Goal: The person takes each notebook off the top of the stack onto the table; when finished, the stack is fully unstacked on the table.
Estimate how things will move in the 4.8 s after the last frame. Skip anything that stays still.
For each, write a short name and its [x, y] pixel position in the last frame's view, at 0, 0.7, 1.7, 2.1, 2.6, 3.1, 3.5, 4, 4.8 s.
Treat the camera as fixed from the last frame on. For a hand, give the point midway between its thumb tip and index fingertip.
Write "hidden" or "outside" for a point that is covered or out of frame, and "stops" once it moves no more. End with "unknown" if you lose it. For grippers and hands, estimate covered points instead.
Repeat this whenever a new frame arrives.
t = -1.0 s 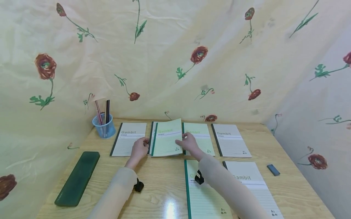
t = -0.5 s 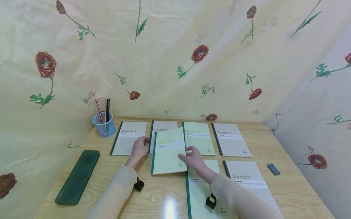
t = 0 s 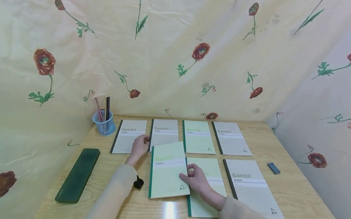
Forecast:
green Gambit notebook: [169, 170] [164, 182] stops
right hand: [188, 173] [182, 185] [184, 189] [187, 177] [190, 151] [188, 140] [186, 139] [184, 140] [183, 140]

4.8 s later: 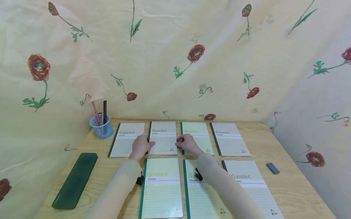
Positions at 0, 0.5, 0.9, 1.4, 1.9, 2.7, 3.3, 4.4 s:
grey Gambit notebook: [162, 137] [162, 138] [162, 137] [154, 137] [132, 144] [114, 189] stops
left hand: [158, 144] [158, 144] [154, 140] [148, 136] [124, 145] [103, 194] [100, 195] unknown

